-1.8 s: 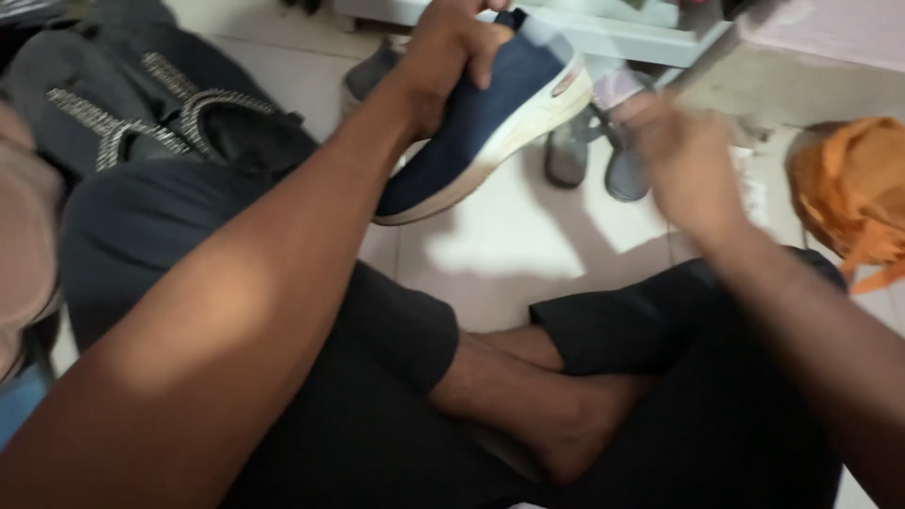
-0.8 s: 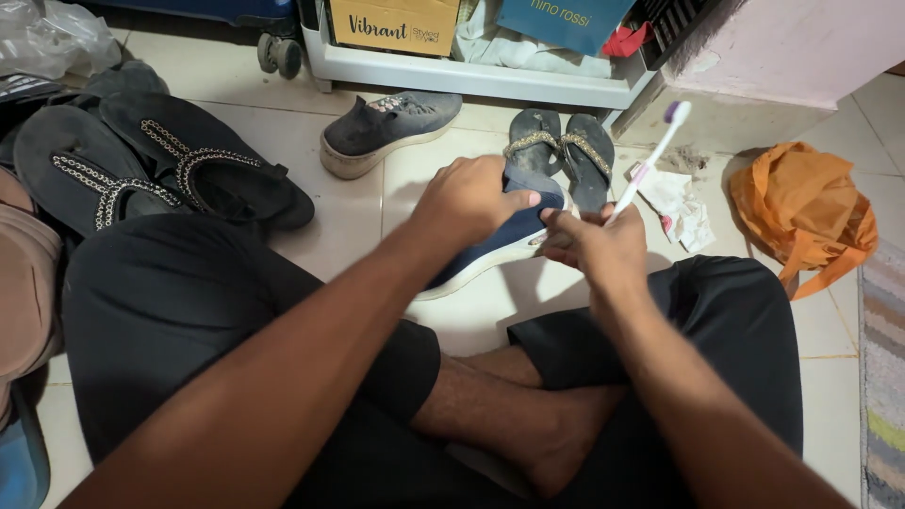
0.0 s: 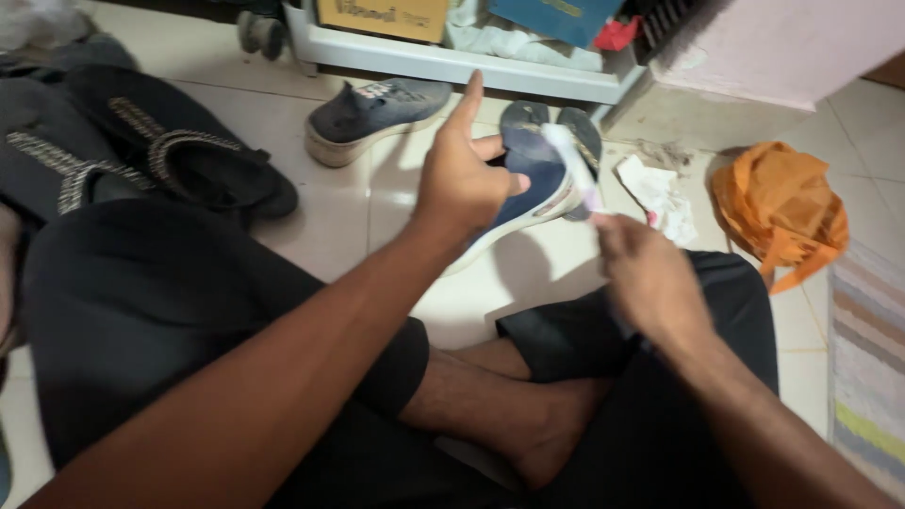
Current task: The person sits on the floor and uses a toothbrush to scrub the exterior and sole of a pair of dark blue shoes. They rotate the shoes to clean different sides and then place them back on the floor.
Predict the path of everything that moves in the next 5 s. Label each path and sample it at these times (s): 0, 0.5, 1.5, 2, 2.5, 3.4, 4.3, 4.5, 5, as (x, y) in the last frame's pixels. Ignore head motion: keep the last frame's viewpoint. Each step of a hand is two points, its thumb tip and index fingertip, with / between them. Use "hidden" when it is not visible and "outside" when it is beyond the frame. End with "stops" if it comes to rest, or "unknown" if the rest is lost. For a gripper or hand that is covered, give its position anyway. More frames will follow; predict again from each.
navy floral sneaker: (520, 191) (497, 157) (488, 170) (476, 178) (480, 184) (475, 181) (473, 182) (456, 196) (465, 219)
white and pink toothbrush: (583, 184) (554, 179) (564, 183) (583, 199) (554, 173) (621, 194) (574, 196) (557, 163) (564, 118)
left hand: (515, 184)/(471, 76) (506, 168)/(441, 53) (475, 121)/(459, 46) (487, 112)/(491, 55) (495, 104)/(512, 51) (480, 104)/(517, 44) (473, 101)/(518, 25) (471, 113)/(527, 42) (496, 152)/(561, 100)
right hand: (591, 218)/(591, 253) (601, 225)/(603, 234) (623, 209)/(623, 228) (598, 228)/(609, 258) (596, 201)/(604, 242) (619, 237)/(627, 251) (594, 214)/(609, 242) (608, 186)/(611, 215) (531, 172)/(549, 195)

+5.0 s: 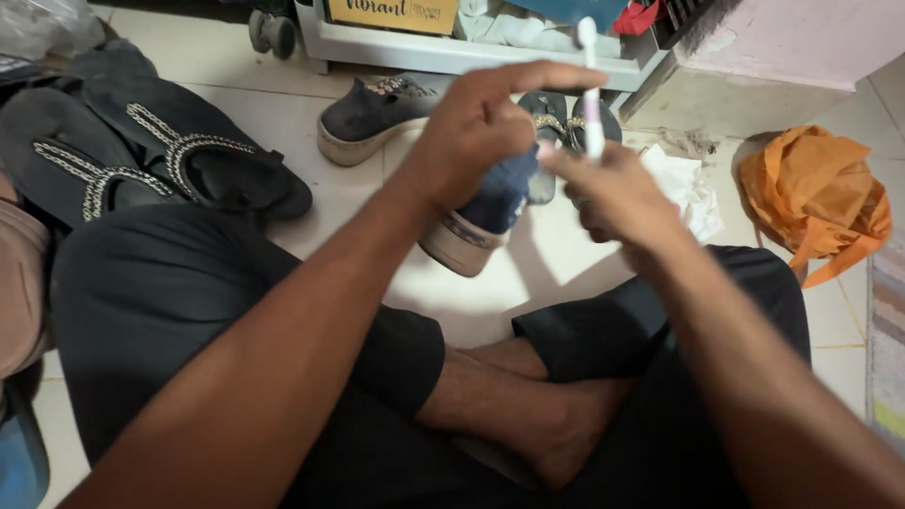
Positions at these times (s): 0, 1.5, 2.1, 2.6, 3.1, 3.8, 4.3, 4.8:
navy floral sneaker: (488, 205) hidden (507, 111) (537, 81) (576, 43) (509, 112) (519, 133) (542, 180)
white and pink toothbrush: (591, 102) (710, 90) (782, 113) (786, 137) (768, 144) (693, 151) (658, 54) (621, 53)
right hand: (555, 159)/(573, 183) (631, 163)/(668, 145) (687, 177)/(726, 166) (692, 191)/(726, 186) (679, 204)/(714, 197) (662, 177)/(633, 201) (597, 176)/(634, 159) (581, 158)/(610, 142)

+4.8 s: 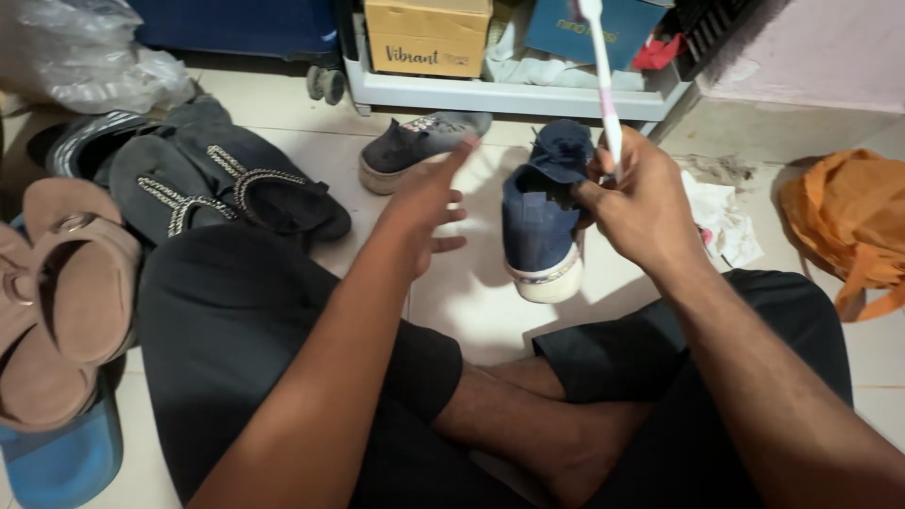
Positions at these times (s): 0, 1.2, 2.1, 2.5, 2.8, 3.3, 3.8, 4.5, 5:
navy floral sneaker: (546, 209) (418, 269) (422, 269) (422, 269) (388, 232) (378, 230) stops
navy floral sneaker: (413, 147) (413, 147) (441, 148) (493, 123) (515, 63) (463, 208) (450, 201) (446, 207) (446, 212)
white and pink toothbrush: (607, 99) (436, 195) (647, 213) (532, 250) (477, 230) (620, 247) (452, 234) (463, 192) (544, 192)
left hand: (462, 137)/(453, 169) (401, 267)/(374, 229) (394, 159)/(415, 134) (457, 120)/(458, 75) (482, 65)/(469, 72) (440, 206)/(440, 178) (419, 159)/(424, 179) (419, 161)/(421, 180) (423, 169)/(416, 186)
right hand: (579, 189)/(603, 174) (438, 256)/(451, 249) (620, 254)/(612, 274) (492, 300)/(512, 300) (427, 261)/(439, 258) (602, 278)/(592, 292) (494, 252)/(493, 259) (510, 216)/(507, 220) (544, 219)/(549, 226)

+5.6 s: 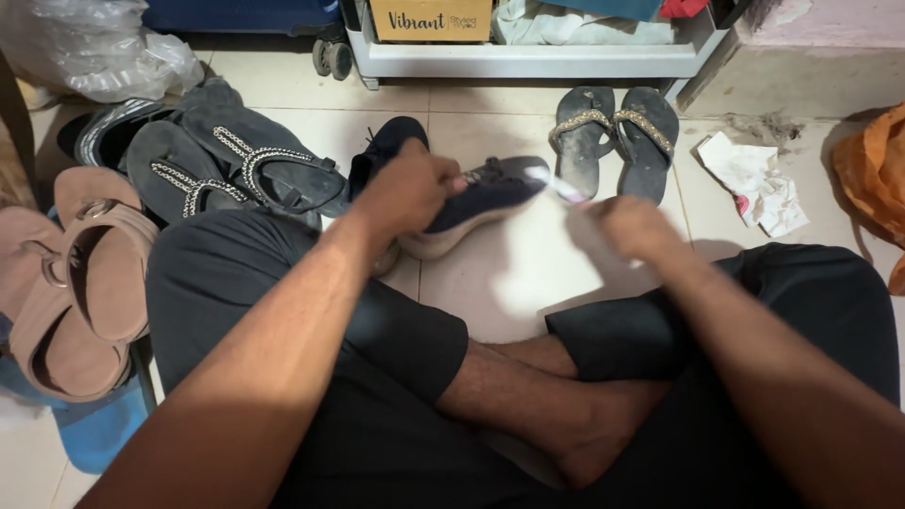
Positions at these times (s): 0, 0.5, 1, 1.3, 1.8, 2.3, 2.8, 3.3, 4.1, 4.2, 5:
navy floral sneaker: (474, 202) (507, 196) (504, 199) (499, 200) (517, 203) (517, 194) (509, 188) (519, 183) (531, 198) (526, 195) (539, 164)
white and pink toothbrush: (563, 188) (575, 169) (579, 199) (578, 198) (576, 201) (583, 199) (556, 191) (624, 148) (562, 183) (640, 178) (549, 179)
left hand: (460, 182)/(461, 179) (490, 227)/(485, 227) (496, 238)/(496, 230) (541, 236)/(483, 214) (492, 172)/(493, 174) (486, 165)/(480, 163) (489, 204)/(463, 154) (505, 212)/(481, 149) (520, 227)/(472, 136) (524, 219)/(472, 136) (531, 197)/(456, 116)
right hand: (590, 200)/(595, 210) (600, 199)/(608, 210) (596, 207)/(612, 237) (594, 213)/(608, 242) (595, 223)/(599, 233) (595, 212)/(606, 247) (594, 214)/(586, 213) (637, 175)/(625, 167) (607, 203)/(608, 208) (632, 205)/(634, 215) (595, 220)/(595, 223)

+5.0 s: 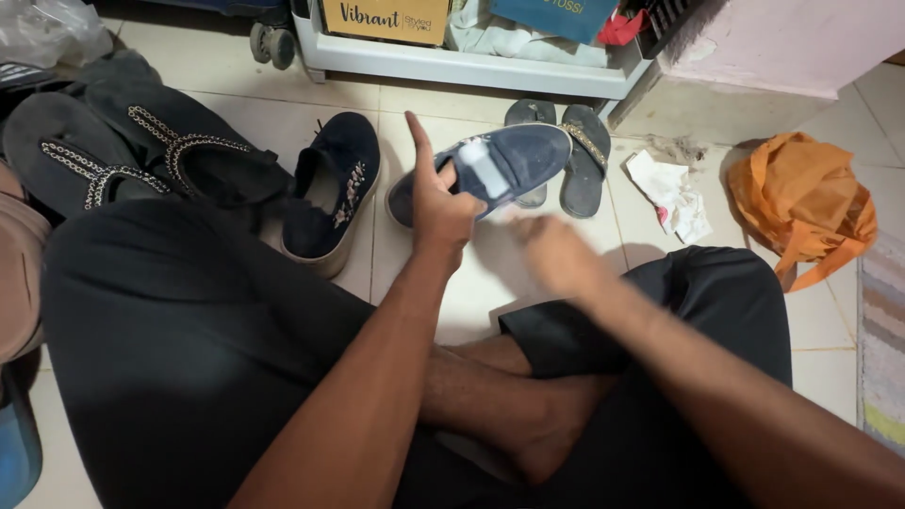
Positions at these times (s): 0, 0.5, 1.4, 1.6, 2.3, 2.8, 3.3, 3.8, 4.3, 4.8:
navy floral sneaker: (488, 170) (491, 170) (506, 166) (494, 162) (498, 171) (508, 163) (500, 163) (502, 180) (510, 177) (505, 173)
white and pink toothbrush: (495, 187) (517, 181) (514, 177) (551, 188) (586, 168) (559, 193) (563, 195) (651, 138) (568, 187) (551, 175)
left hand: (480, 202)/(406, 116) (485, 205)/(425, 108) (493, 202)/(422, 105) (481, 200)/(404, 112) (483, 207)/(412, 122) (481, 203)/(418, 119) (468, 200)/(438, 144) (463, 197)/(454, 167) (468, 215)/(475, 199) (484, 210)/(468, 130)
right hand: (538, 227)/(537, 231) (556, 198)/(558, 228) (556, 205)/(556, 228) (564, 219)/(578, 254) (607, 194)/(615, 235) (576, 224)/(585, 251) (611, 209)/(620, 227) (655, 213)/(648, 204) (595, 222)/(602, 242) (612, 199)/(599, 201)

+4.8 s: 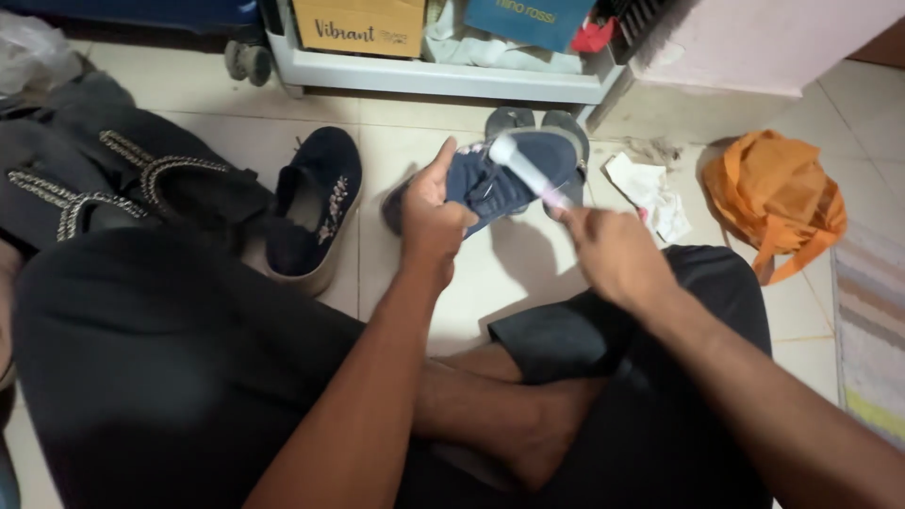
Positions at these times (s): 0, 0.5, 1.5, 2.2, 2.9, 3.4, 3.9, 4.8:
navy floral sneaker: (492, 181) (488, 171) (463, 174) (474, 188) (503, 231) (495, 231) (501, 228) (499, 222)
white and pink toothbrush: (537, 184) (621, 153) (588, 202) (554, 179) (608, 198) (614, 180) (606, 175) (599, 168)
left hand: (471, 218)/(455, 138) (470, 220)/(446, 112) (461, 226)/(484, 123) (453, 213)/(415, 111) (487, 239)/(490, 182) (473, 245)/(442, 200) (501, 216)/(474, 210) (491, 192)/(472, 206)
right hand: (597, 207)/(584, 209) (641, 185)/(630, 233) (601, 250)/(593, 233) (567, 210)/(568, 252) (566, 221)/(581, 234) (569, 212)/(588, 223) (568, 209)/(578, 225) (563, 203)/(575, 218)

